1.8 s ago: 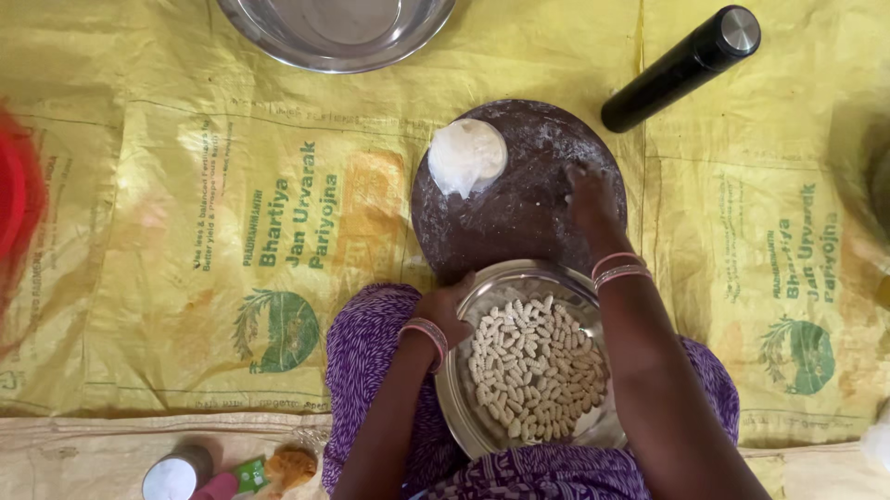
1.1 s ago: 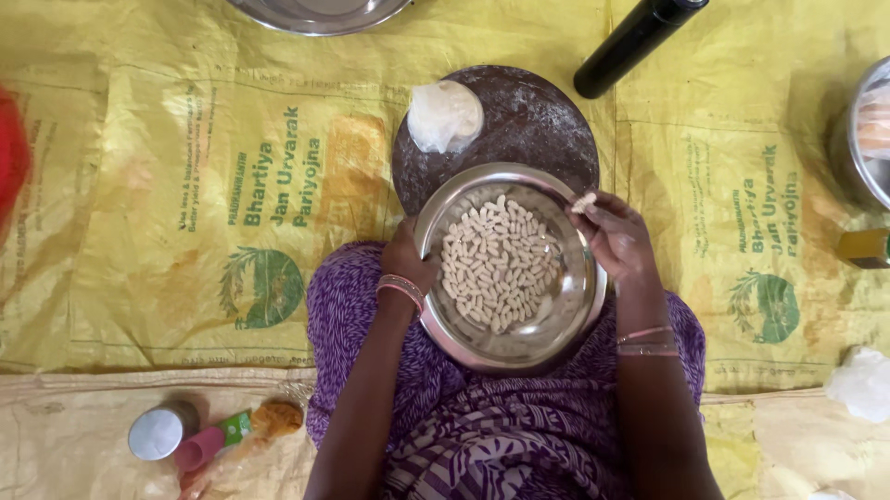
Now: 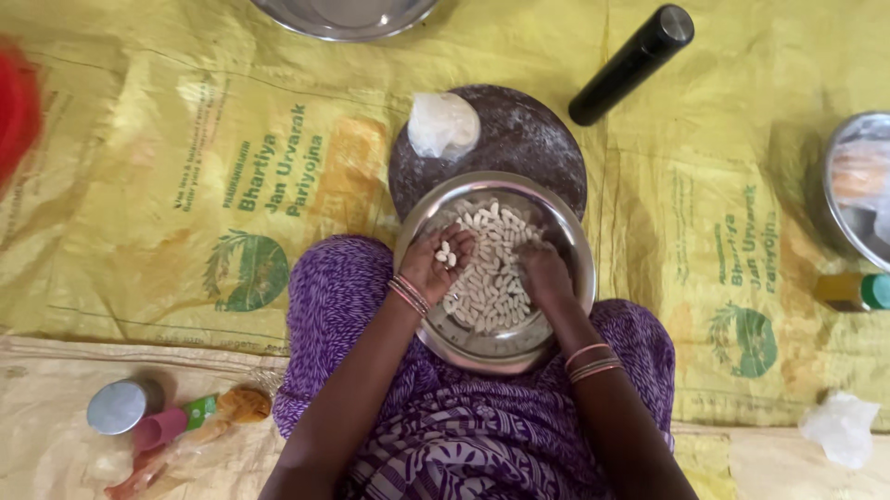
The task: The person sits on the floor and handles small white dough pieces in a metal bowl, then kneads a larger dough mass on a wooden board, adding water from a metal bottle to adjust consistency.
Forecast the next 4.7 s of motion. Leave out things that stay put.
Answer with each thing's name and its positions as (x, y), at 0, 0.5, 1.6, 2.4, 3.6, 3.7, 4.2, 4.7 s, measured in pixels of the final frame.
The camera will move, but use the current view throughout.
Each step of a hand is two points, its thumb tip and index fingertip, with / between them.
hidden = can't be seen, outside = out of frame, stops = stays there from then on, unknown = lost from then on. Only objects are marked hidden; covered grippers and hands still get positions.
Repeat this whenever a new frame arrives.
handful of small white dough pieces: (445, 254) (421, 246) (452, 274) (455, 284) (453, 280) (453, 276) (460, 278) hidden
left hand: (439, 227)/(458, 228) (411, 224)/(430, 218) (453, 256)/(463, 246) (450, 244)/(472, 264) (430, 234)/(471, 256) (433, 234)/(471, 254) (437, 231)/(471, 247) (444, 235)/(474, 253)
right hand: (521, 266)/(515, 255) (540, 245)/(535, 238) (537, 293)/(542, 285) (483, 271)/(484, 263) (465, 284)/(466, 279) (491, 270)/(494, 268) (546, 284)/(547, 282) (460, 300)/(459, 289)

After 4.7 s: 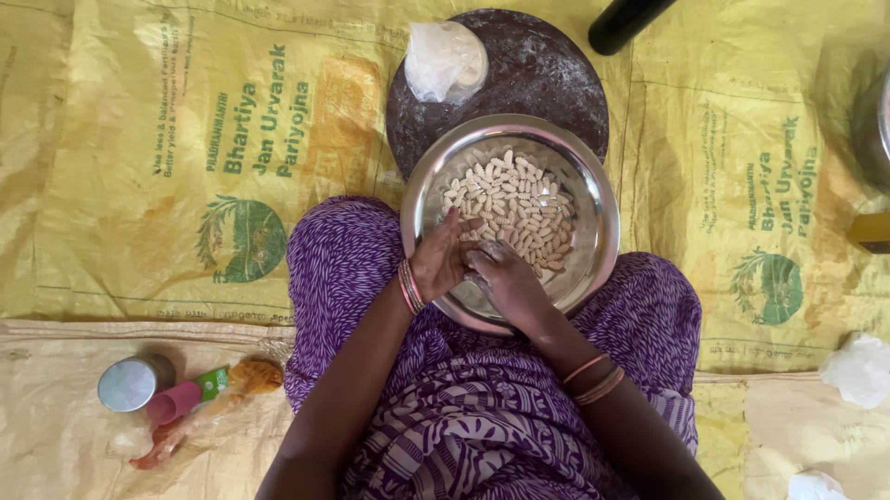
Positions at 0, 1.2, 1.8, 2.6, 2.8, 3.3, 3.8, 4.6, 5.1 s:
left hand: (453, 205)/(486, 222) (414, 177)/(411, 150) (425, 177)/(418, 156) (422, 179)/(416, 155) (418, 179)/(411, 156) (413, 175)/(407, 152) (424, 177)/(415, 157) (418, 172)/(409, 152) (417, 171)/(408, 153)
right hand: (471, 273)/(470, 261) (532, 185)/(524, 175) (481, 209)/(469, 198) (477, 174)/(479, 169) (545, 189)/(545, 184) (545, 201)/(545, 193) (563, 201)/(562, 191) (555, 237)/(556, 232) (551, 251)/(554, 251)

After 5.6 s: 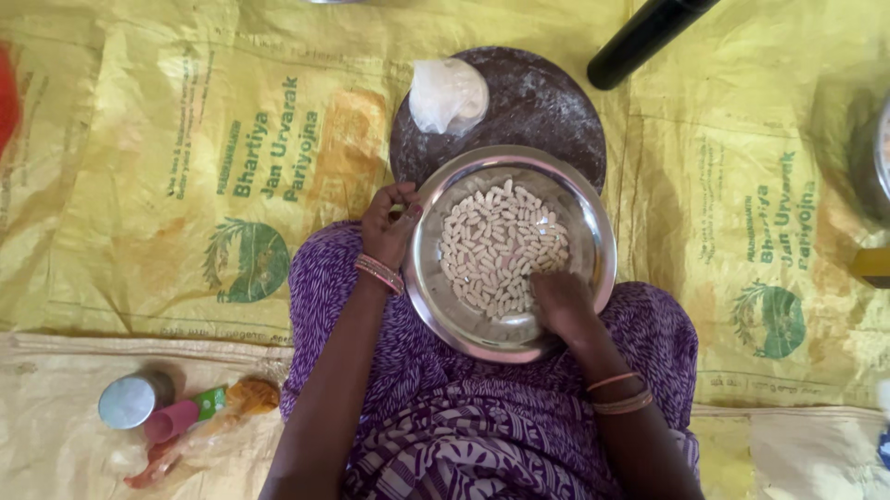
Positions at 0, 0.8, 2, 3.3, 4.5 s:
left hand: (421, 208)/(413, 187) (423, 208)/(416, 191) (446, 221)/(433, 199) (478, 258)/(485, 234) (449, 232)/(451, 221)
right hand: (537, 301)/(537, 299) (572, 249)/(573, 244) (567, 262)/(567, 263) (498, 271)/(502, 261) (523, 251)/(520, 247)

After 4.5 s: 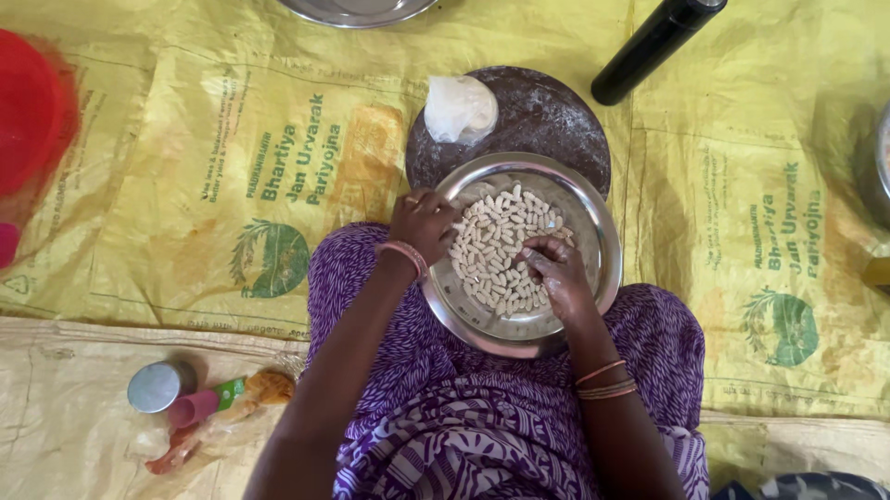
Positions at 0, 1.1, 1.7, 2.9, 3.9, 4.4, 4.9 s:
left hand: (454, 234)/(457, 223) (505, 276)/(496, 249) (485, 297)/(482, 264) (495, 338)/(505, 303) (424, 212)/(416, 194) (426, 212)/(421, 201) (426, 213)/(421, 204)
right hand: (526, 253)/(524, 249) (580, 238)/(578, 230) (479, 219)/(478, 202) (580, 233)/(581, 221) (521, 256)/(522, 243) (493, 245)/(494, 231) (500, 237)/(494, 230)

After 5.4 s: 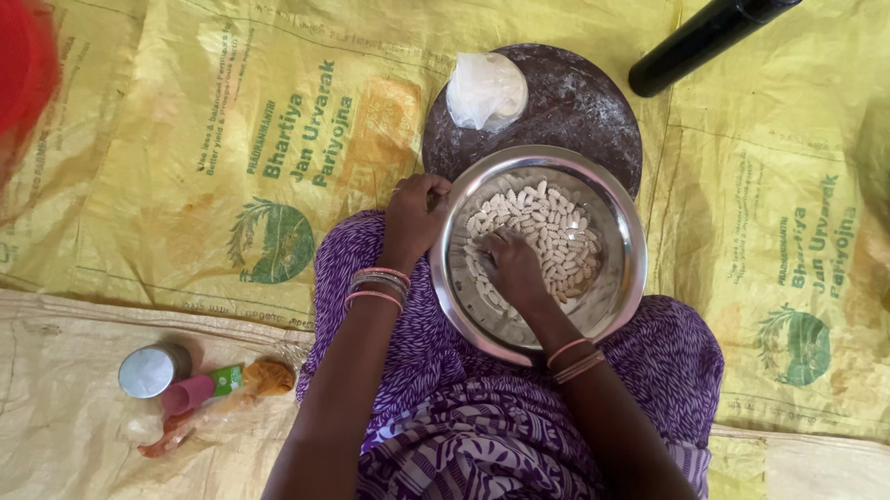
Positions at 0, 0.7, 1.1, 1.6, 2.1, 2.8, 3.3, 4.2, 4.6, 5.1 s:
right hand: (477, 256)/(477, 244) (496, 232)/(493, 229) (531, 268)/(546, 228) (476, 261)/(502, 198) (478, 277)/(500, 228) (528, 301)/(529, 266) (523, 312)/(527, 305) (479, 253)/(480, 246) (470, 242)/(474, 232) (488, 227)/(487, 223)

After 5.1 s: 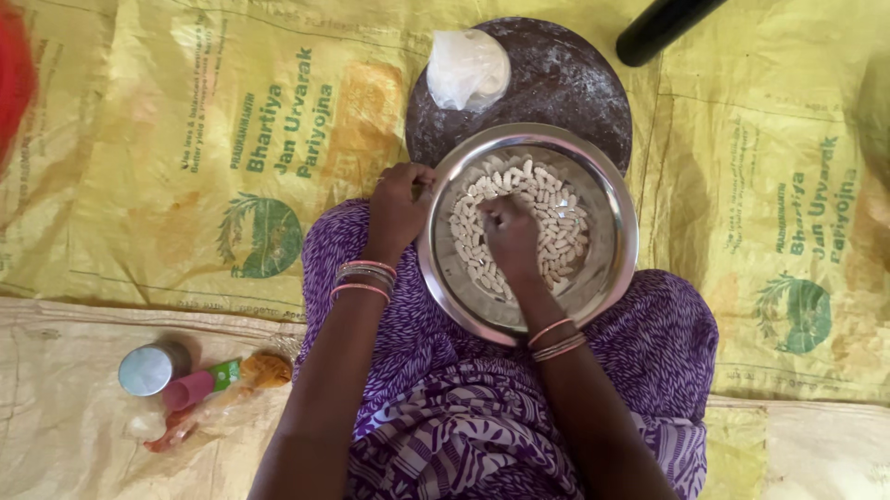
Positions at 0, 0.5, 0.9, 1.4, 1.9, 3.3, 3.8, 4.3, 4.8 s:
steel bowl of small dough pieces: (526, 233) (536, 243) (547, 241) (545, 237) (540, 212) (315, 100) stops
thin white plastic wrap: (464, 71) (464, 71) (464, 71) (464, 71) (464, 71) (464, 71) (480, 71) (492, 69) (491, 118)
left hand: (430, 189)/(429, 174) (468, 200)/(450, 184) (467, 217)/(464, 195) (462, 216)/(461, 193) (452, 211)/(450, 182) (354, 169)/(363, 164) (480, 78)/(450, 101) (496, 53)/(490, 62) (506, 133)/(496, 147)
right hand: (482, 211)/(481, 208) (622, 213)/(624, 207) (684, 224)/(688, 216) (601, 220)/(598, 210) (715, 229)/(720, 222) (520, 234)/(536, 205) (509, 232)/(524, 191) stops

